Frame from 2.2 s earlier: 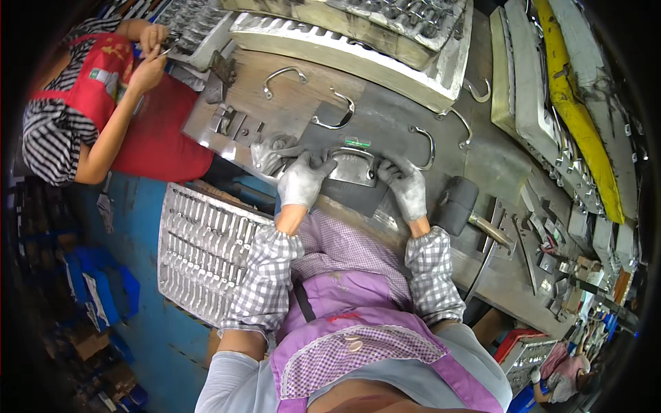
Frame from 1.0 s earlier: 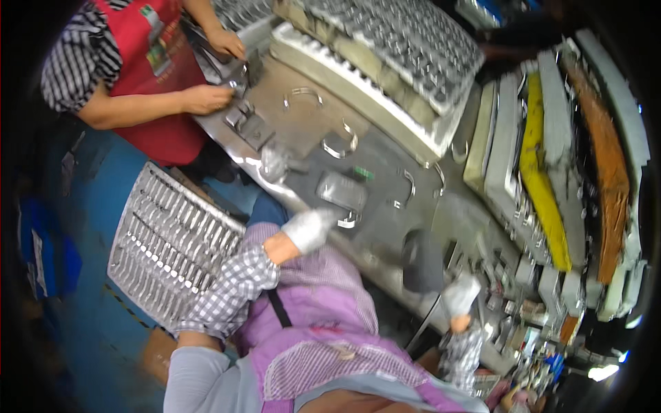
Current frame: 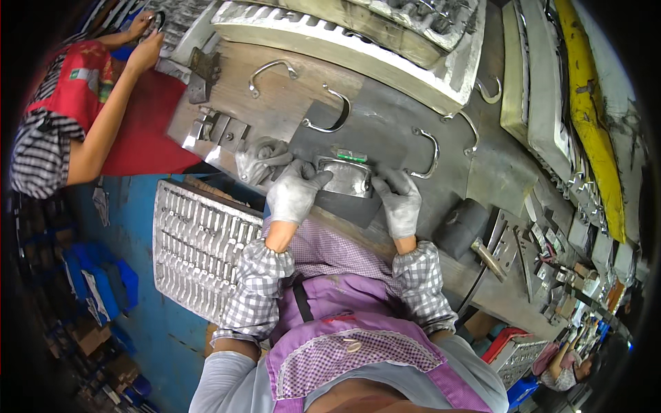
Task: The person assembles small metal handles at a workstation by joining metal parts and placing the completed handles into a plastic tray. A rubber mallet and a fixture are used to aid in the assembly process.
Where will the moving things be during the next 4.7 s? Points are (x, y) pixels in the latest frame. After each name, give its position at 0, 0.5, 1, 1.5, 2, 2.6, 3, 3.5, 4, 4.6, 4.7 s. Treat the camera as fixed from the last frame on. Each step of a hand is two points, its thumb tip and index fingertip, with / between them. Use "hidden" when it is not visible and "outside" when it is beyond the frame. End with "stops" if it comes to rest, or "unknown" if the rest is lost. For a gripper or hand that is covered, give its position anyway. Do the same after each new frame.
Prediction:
black rubber mallet: (468, 236) (468, 236) (468, 236) (468, 236) (463, 234) (493, 219) (458, 269) (466, 244) stops
curved metal handle: (344, 162) (276, 251) (155, 293) hidden hidden hidden hidden hidden hidden hidden hidden
curved metal handle: (271, 64) (271, 64) (271, 64) (271, 64) (284, 68) (344, 219) (333, 223) (305, 201) (342, 168) (347, 158) (350, 157)
left hand: (329, 175)/(311, 179) (265, 242)/(269, 239) (154, 297)/(153, 297) (226, 221)/(225, 209) (276, 84)/(274, 78) (333, 224)/(335, 212) (323, 227)/(325, 216) (284, 182)/(304, 189) (321, 173)/(310, 173) (327, 170)/(311, 171) (331, 170)/(313, 171)
right hand: (371, 184)/(377, 171) (315, 256)/(306, 250) (348, 243)/(344, 236) (394, 221)/(396, 210) (458, 255)/(469, 242) (467, 294)/(462, 296) (458, 278)/(465, 272) (329, 218)/(334, 205) (363, 182)/(365, 173) (370, 183)/(375, 173) (373, 183)/(379, 171)

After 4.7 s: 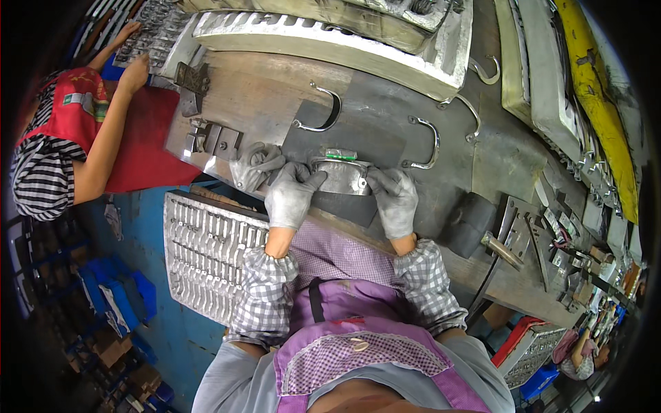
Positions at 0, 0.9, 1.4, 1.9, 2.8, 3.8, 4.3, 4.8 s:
curved metal handle: (340, 162) (195, 298) hidden hidden hidden hidden hidden hidden
curved metal handle: (333, 117) (333, 117) (333, 117) (321, 108) (292, 227) (320, 181) (207, 303) hidden
curved metal handle: (435, 141) (435, 141) (435, 141) (435, 141) (435, 141) (435, 141) (435, 141) (443, 174)
left hand: (322, 178)/(304, 181) (199, 305)/(199, 303) (197, 277)/(198, 274) (325, 128)/(325, 122) (292, 215)/(293, 215) (313, 193)/(295, 192) (217, 295)/(214, 293) (194, 301)/(193, 299)
right hand: (366, 186)/(370, 174) (330, 249)/(328, 239) (404, 223)/(407, 214) (381, 216)/(385, 208) (323, 234)/(316, 223) (358, 199)/(361, 180) (379, 234)/(379, 217) (433, 194)/(435, 179)

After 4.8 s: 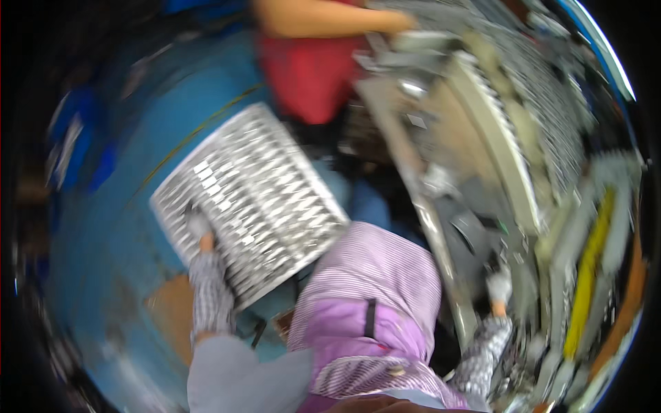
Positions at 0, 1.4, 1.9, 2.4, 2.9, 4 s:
curved metal handle: (501, 258) (482, 211) (483, 213) (463, 247) (192, 213) hidden
left hand: (195, 212)/(193, 209) (468, 209)/(459, 204) (474, 213)/(459, 206) (468, 240)/(457, 238) (188, 221)/(187, 220) (493, 265)/(495, 258)
right hand: (490, 267)/(495, 258) (486, 234)/(491, 230) (481, 236)/(494, 227) (471, 260)/(477, 254) (447, 259)/(448, 251) (518, 256)/(522, 254)

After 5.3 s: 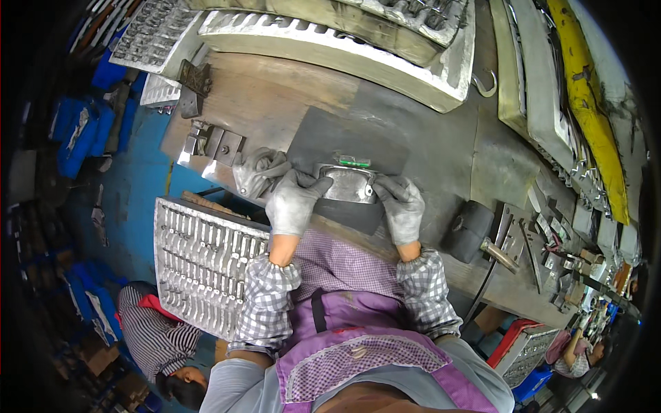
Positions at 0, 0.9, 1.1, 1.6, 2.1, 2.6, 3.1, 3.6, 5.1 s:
black rubber mallet: (475, 237) (475, 237) (475, 237) (475, 237) (475, 237) (475, 237) (475, 237) (475, 237) (443, 286)
curved metal handle: (346, 168) (244, 285) (192, 321) (190, 322) hidden hidden hidden hidden hidden
curved metal handle: hidden hidden hidden hidden (170, 276) (273, 257) (343, 172) (346, 167) (361, 231)
left hand: (329, 180)/(310, 184) (262, 284)/(252, 276) (197, 316)/(195, 313) (195, 320)/(196, 320) (171, 271)/(170, 273) (261, 251)/(265, 240) (325, 186)/(309, 183) (333, 183)/(312, 188) (338, 243)/(351, 229)
right hand: (377, 188)/(379, 179) (316, 281)/(303, 278) (340, 258)/(335, 249) (368, 257)/(368, 250) (354, 243)/(358, 238) (276, 258)/(270, 248) (369, 190)/(371, 178) (374, 185)/(377, 173) (472, 318)/(479, 292)

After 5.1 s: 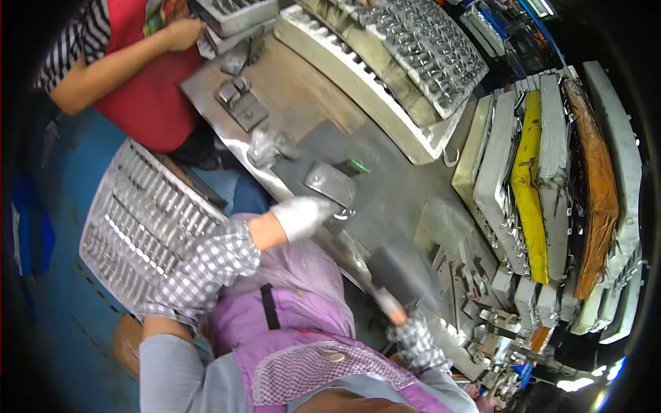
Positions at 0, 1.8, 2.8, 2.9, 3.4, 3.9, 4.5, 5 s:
black rubber mallet: (401, 277) (420, 248) stops
curved metal handle: hidden hidden (448, 153) (449, 158) (339, 214) (345, 158) (346, 161) (347, 163)
curved metal handle: (342, 214) (157, 265) hidden hidden hidden hidden hidden hidden
left hand: (318, 219)/(334, 210) (174, 263)/(167, 257) (262, 193)/(262, 188) (326, 203)/(324, 200) (330, 214)/(325, 204) (321, 167)/(305, 164) (320, 168)/(302, 162) (326, 169)/(304, 163)
right hand: (432, 297)/(437, 277) (289, 253)/(281, 244) (439, 154)/(443, 149) (444, 165)/(446, 158) (345, 221)/(349, 201) (358, 182)/(363, 174) (356, 187)/(364, 176) (350, 190)/(360, 177)

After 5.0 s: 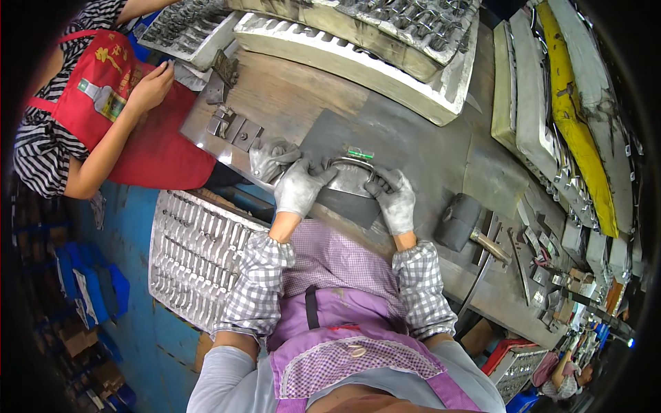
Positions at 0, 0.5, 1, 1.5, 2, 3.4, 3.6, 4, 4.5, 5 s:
black rubber mallet: (465, 228) (465, 228) (449, 229) outside (458, 210) (468, 225) stops
curved metal handle: (352, 162) (319, 229) (261, 187) (251, 203) (287, 199) (330, 238) (241, 276) (187, 320) hidden hidden
left hand: (334, 174)/(313, 174) (298, 212)/(302, 204) (254, 201)/(254, 185) (261, 205)/(254, 201) (290, 210)/(283, 206) (312, 223)/(318, 225) (254, 283)/(253, 274) (190, 318)/(185, 321) (173, 244)/(175, 246) (284, 222)/(293, 218)
right hand: (367, 187)/(374, 170) (407, 230)/(405, 211) (436, 242)/(438, 244) (371, 116)/(349, 102) (454, 237)/(469, 227) (356, 236)/(356, 228) (320, 265)/(308, 260) (328, 251)/(321, 243) (317, 244)/(311, 239) (310, 225)/(306, 211)

